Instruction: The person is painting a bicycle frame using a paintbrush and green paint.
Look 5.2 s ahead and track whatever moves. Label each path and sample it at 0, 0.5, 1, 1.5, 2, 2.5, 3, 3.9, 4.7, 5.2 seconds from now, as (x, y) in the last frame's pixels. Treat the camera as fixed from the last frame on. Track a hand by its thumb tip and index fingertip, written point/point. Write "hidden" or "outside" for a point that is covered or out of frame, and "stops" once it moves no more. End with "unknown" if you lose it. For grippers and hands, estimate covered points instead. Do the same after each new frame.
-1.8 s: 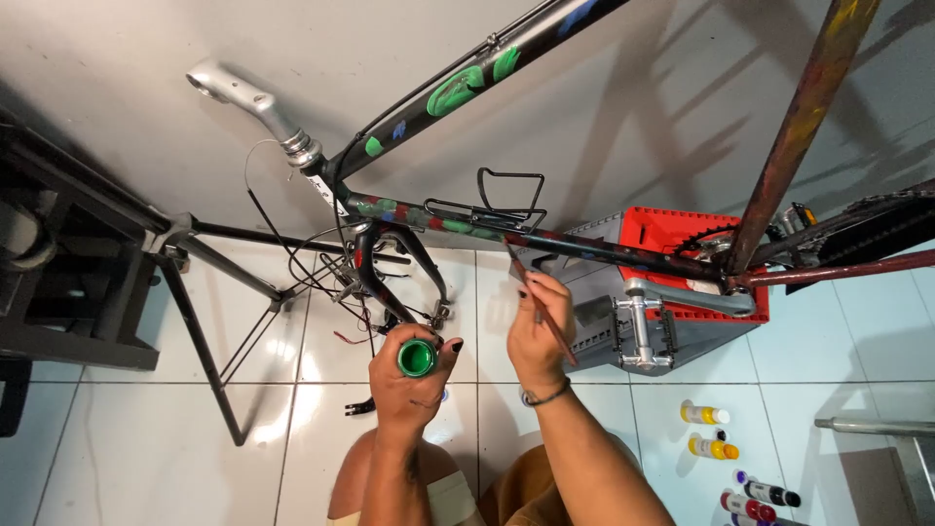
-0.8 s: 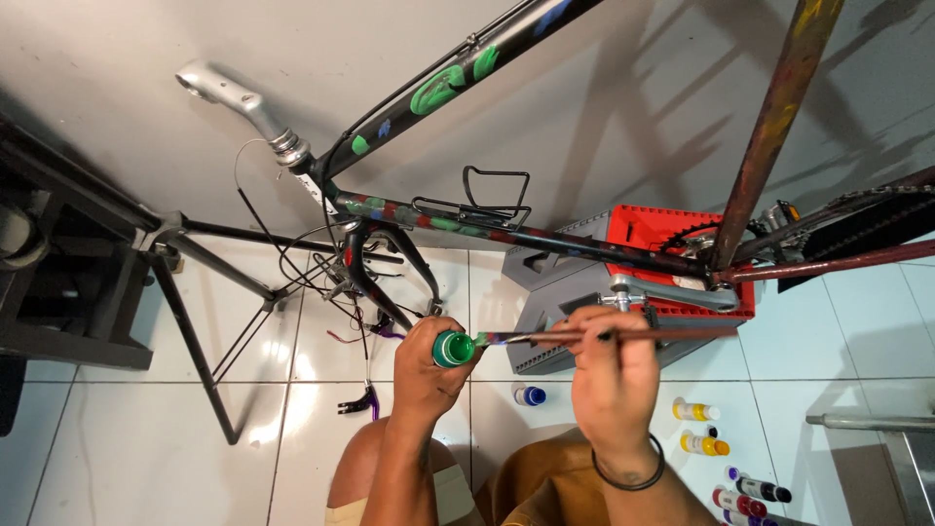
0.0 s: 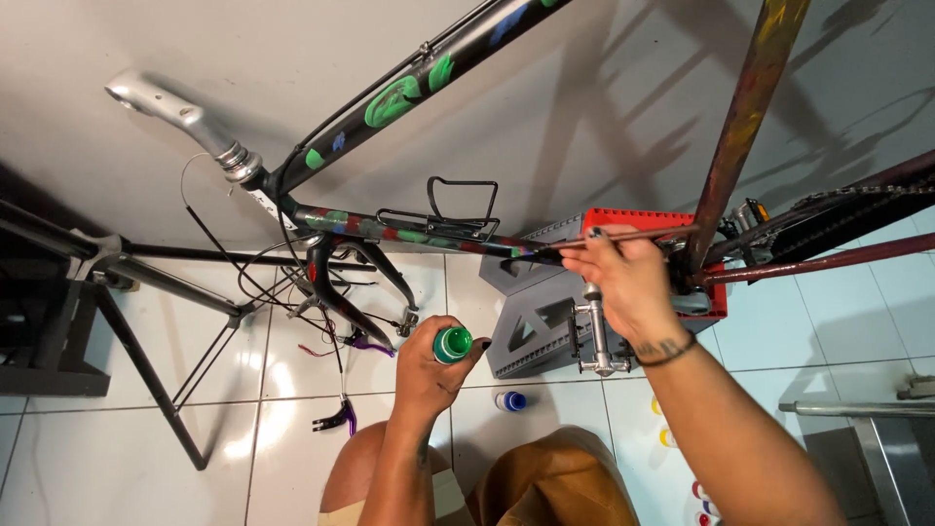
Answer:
green paint bottle: (451, 345) (446, 342) (446, 342) (445, 341) (446, 341) (444, 342) (445, 340) (430, 344) stops
brown-handled paintbrush: (606, 240) (595, 235) (591, 258) (630, 241) (629, 260) (664, 269) (661, 265) (727, 265) (730, 279) (712, 301)
left hand: (484, 343)/(460, 333) (481, 340)/(455, 333) (483, 340)/(456, 331) (478, 340)/(456, 338) (479, 339)/(458, 336) (479, 341)/(457, 337) (479, 340)/(457, 336) (466, 345)/(443, 335) stops
right hand: (590, 232)/(590, 235) (582, 231)/(577, 234) (563, 252)/(559, 253) (614, 238)/(610, 240) (613, 254)/(607, 252) (645, 260)/(640, 259) (652, 262)/(648, 258) (691, 256)/(684, 262) (704, 270)/(698, 270) (685, 293)/(681, 286)

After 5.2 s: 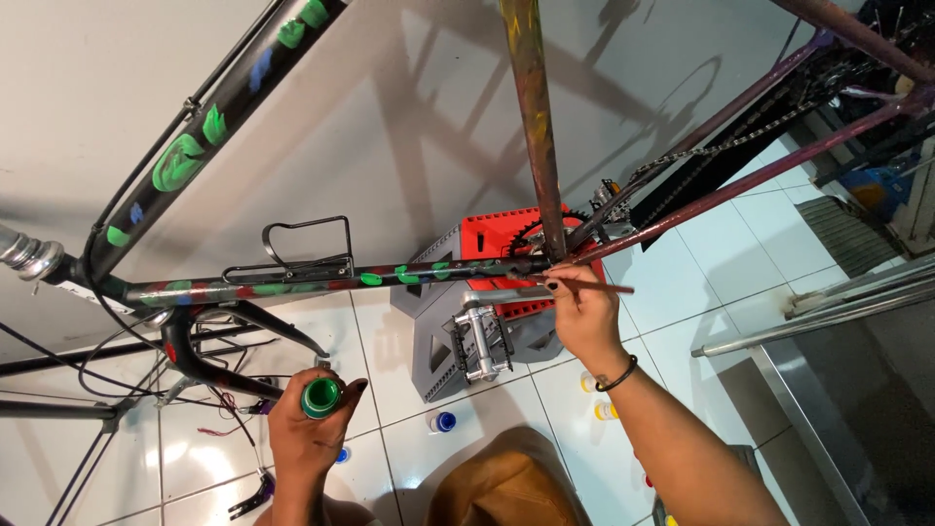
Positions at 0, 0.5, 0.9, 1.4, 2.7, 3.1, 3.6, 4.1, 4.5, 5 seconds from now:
brown-handled paintbrush: (580, 283) (576, 297) (570, 300) (612, 270) (607, 283) (562, 306) (656, 158) (667, 66) (648, 150) (601, 183)
right hand: (556, 282)/(551, 276) (566, 290)/(557, 286) (559, 285)/(556, 281) (599, 267)/(596, 265) (587, 274)/(582, 268) (547, 309)/(541, 308) (653, 147)/(641, 146) (652, 55)/(653, 48) (607, 134)/(611, 120) (578, 174)/(582, 166)

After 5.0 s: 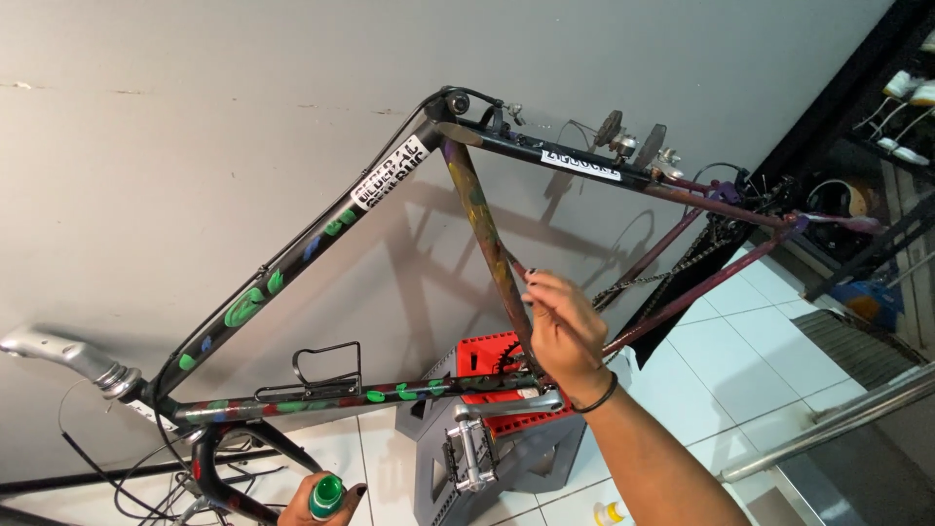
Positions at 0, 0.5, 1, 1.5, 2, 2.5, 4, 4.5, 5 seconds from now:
green paint bottle: (326, 497) (324, 495) (330, 498) (424, 485) (452, 480) (489, 421) (458, 386) stops
brown-handled paintbrush: (546, 302) (588, 303) (595, 325) (609, 456) (578, 449) (611, 373) (607, 368) (593, 366) (593, 376)
left hand: (365, 489)/(342, 490) (363, 489)/(340, 488) (370, 492)/(346, 489) (446, 479)/(432, 471) (481, 482)/(455, 461) (516, 431)/(502, 414) (494, 395)/(467, 391) (490, 396)/(466, 392) (491, 393)/(474, 397)
right hand: (529, 297)/(531, 291) (581, 297)/(578, 292) (589, 316)/(585, 318) (587, 457)/(580, 454) (541, 459)/(534, 453) (612, 365)/(598, 370) (583, 351)/(577, 352) (592, 361)/(586, 362) (592, 379)/(587, 373)

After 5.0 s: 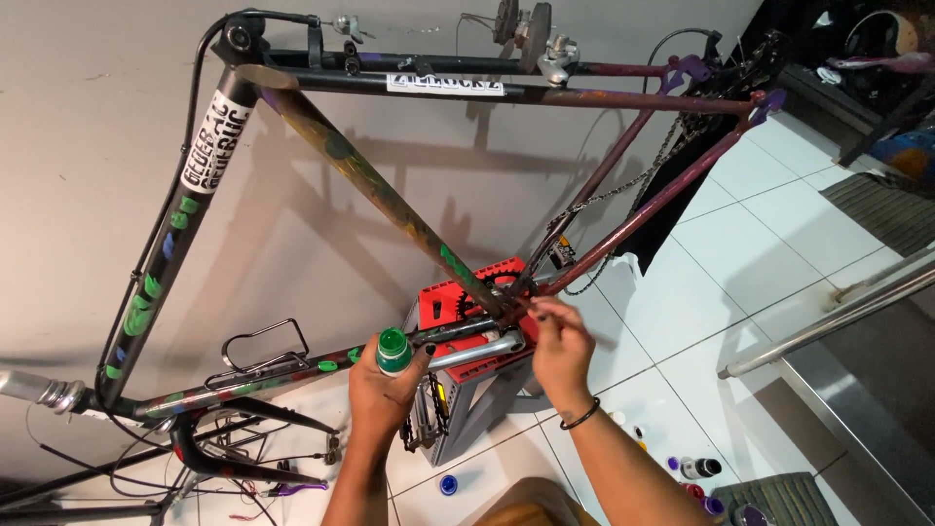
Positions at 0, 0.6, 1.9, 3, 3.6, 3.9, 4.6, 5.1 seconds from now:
green paint bottle: (393, 351) (393, 354) (419, 364) (400, 310) (362, 348) stops
brown-handled paintbrush: (544, 313) (582, 321) (509, 304) (483, 183) (457, 199) (449, 205) (464, 235) (446, 219)
left hand: (427, 351)/(411, 357) (428, 356)/(408, 360) (446, 370)/(430, 358) (436, 321)/(413, 313) (395, 349)/(378, 353) stops
right hand: (543, 316)/(537, 310) (566, 314)/(564, 310) (471, 321)/(469, 318) (477, 171)/(477, 175) (432, 193)/(447, 190) (423, 200)/(441, 190) (438, 230)/(455, 223) (422, 212)/(438, 207)

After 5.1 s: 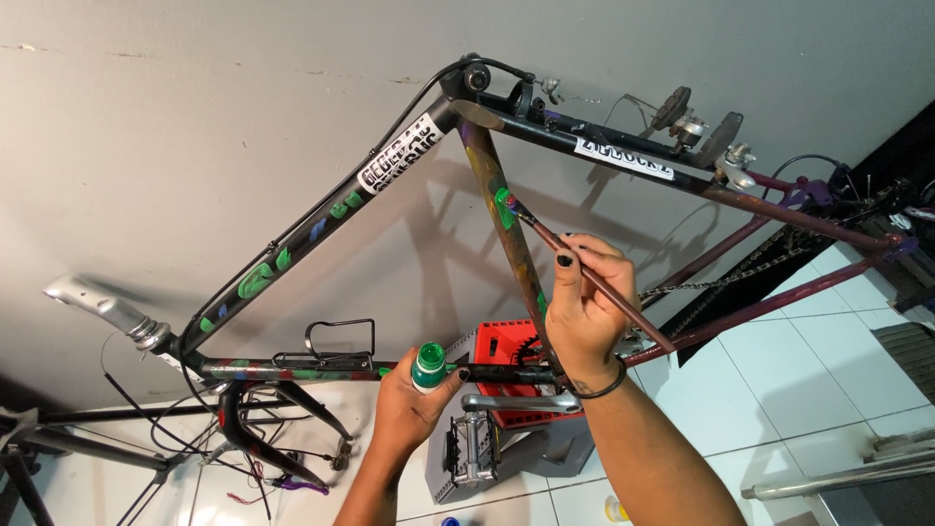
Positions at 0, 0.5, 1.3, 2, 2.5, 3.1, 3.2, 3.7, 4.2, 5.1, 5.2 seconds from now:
brown-handled paintbrush: (587, 272) (567, 289) (607, 282) (599, 289) (591, 301) (572, 281) (567, 294) (560, 304) (608, 310) (602, 283) (611, 280)
right hand: (567, 260)/(580, 258) (544, 273)/(556, 268) (587, 271)/(597, 269) (579, 277)/(590, 275) (566, 285)/(575, 285) (554, 267)/(564, 259) (536, 270)/(554, 268) (527, 280)/(544, 275) (591, 302)/(602, 297) (578, 276)/(587, 268) (589, 270)/(595, 264)

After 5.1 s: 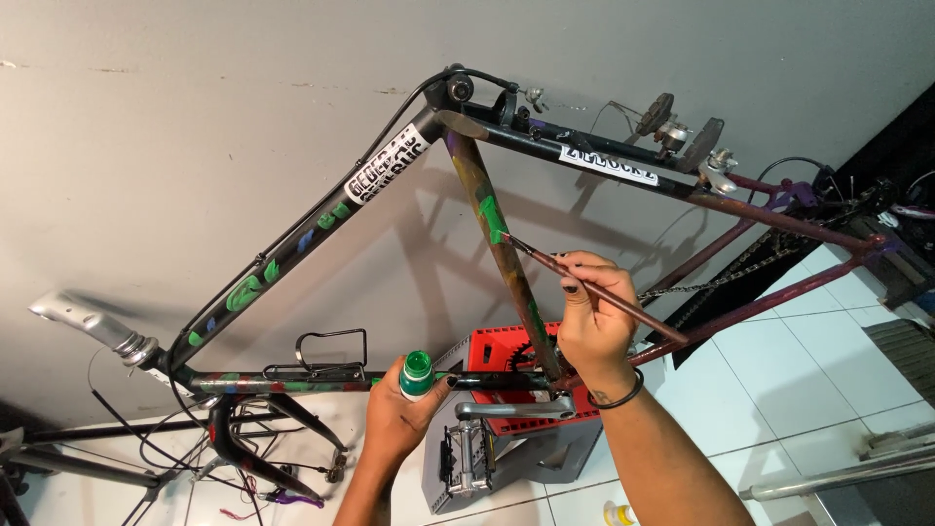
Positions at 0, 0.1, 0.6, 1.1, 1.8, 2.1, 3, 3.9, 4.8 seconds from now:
brown-handled paintbrush: (592, 288) (601, 285) (573, 320) (592, 299) (590, 263) (600, 281) (556, 300) (597, 304) (606, 277)
right hand: (568, 282)/(577, 273) (578, 275)/(584, 269) (542, 297)/(549, 293) (564, 288)/(570, 278) (569, 254)/(577, 254) (576, 270)/(589, 268) (529, 285)/(542, 277) (575, 298)/(583, 291) (600, 268)/(598, 264)

